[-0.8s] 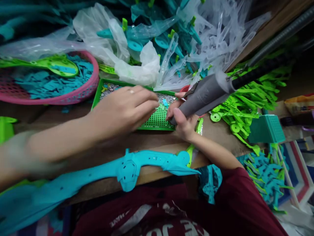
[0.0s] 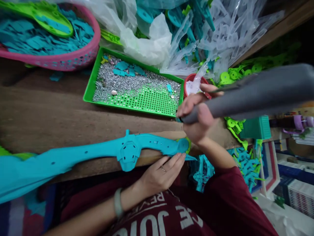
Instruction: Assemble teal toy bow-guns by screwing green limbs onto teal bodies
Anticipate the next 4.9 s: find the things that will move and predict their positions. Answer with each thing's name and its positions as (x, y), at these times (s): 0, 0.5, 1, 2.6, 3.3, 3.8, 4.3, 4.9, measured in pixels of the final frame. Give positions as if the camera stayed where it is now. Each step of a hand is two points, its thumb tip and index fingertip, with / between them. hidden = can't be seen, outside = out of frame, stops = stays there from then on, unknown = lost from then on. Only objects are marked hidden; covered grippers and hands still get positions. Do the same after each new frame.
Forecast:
teal toy bow with green limbs: (129, 151) (127, 153) (121, 156) (121, 147) (126, 150) (129, 151) (132, 152) (137, 149)
grey electric screwdriver: (250, 96) (222, 163) (267, 186) (242, 112) (216, 69) (207, 68) (187, 67) (153, 53)
left hand: (176, 172)/(185, 163) (177, 172)/(182, 170) (170, 163)/(176, 156) (156, 153)/(162, 137) (175, 162)/(182, 149) unknown
right hand: (194, 109)/(192, 94) (175, 168)/(183, 136) unknown

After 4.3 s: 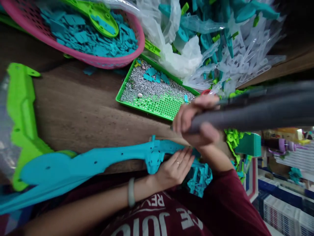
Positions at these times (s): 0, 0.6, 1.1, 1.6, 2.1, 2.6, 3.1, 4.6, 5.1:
teal toy bow with green limbs: (154, 155) (159, 152) (151, 165) (23, 217) hidden hidden (64, 235) outside (71, 215)
grey electric screwdriver: (255, 111) (202, 79) (245, 120) hidden hidden outside hidden hidden hidden
left hand: (188, 167)/(194, 157) (192, 165)/(197, 155) (129, 199)/(137, 202) (21, 202)/(45, 183) (21, 212)/(51, 194) (37, 212)/(52, 200) (43, 211)/(87, 186) (59, 215)/(88, 186) unknown
right hand: (197, 128)/(181, 103) (157, 91)/(158, 81) (175, 129)/(179, 91) (114, 206)/(112, 155) (89, 232)/(75, 203) (93, 228)/(109, 205) (110, 172)/(117, 147) outside/(34, 188) (13, 173)/(47, 151)

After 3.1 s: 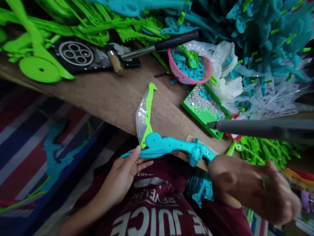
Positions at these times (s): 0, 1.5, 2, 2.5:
teal toy bow with green limbs: (189, 149) (171, 154) (172, 150) (170, 151)
left hand: (144, 147)/(150, 148) (146, 154)/(149, 149) unknown
right hand: (188, 138)/(186, 127) (140, 139)/(142, 133) (149, 121)/(152, 117) (132, 142)/(125, 135)

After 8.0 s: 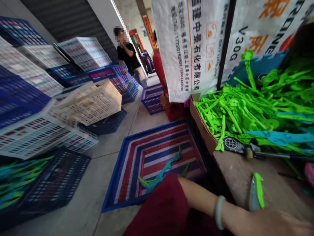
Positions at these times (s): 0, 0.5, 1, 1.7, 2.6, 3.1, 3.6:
teal toy bow with green limbs: (257, 193) (257, 193) (257, 193) (257, 193) outside outside outside

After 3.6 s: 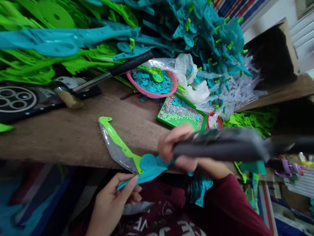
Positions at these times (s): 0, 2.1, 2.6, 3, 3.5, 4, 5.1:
teal toy bow with green limbs: (163, 163) (193, 160) (193, 160) (194, 161) (196, 163) (199, 169) (192, 169)
grey electric screwdriver: (221, 146) hidden hidden hidden (212, 104) stops

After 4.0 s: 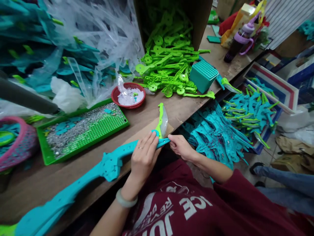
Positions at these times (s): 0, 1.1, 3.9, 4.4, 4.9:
teal toy bow with green limbs: (111, 165) (80, 185) (109, 165) (117, 158) (119, 164)
left hand: (160, 146)/(160, 137) (148, 163)/(143, 153) (104, 179)/(105, 165) (120, 165)/(114, 155) (137, 161)/(126, 153)
right hand: (167, 134)/(174, 145) (164, 138)/(161, 132) (86, 230)/(97, 213) outside outside

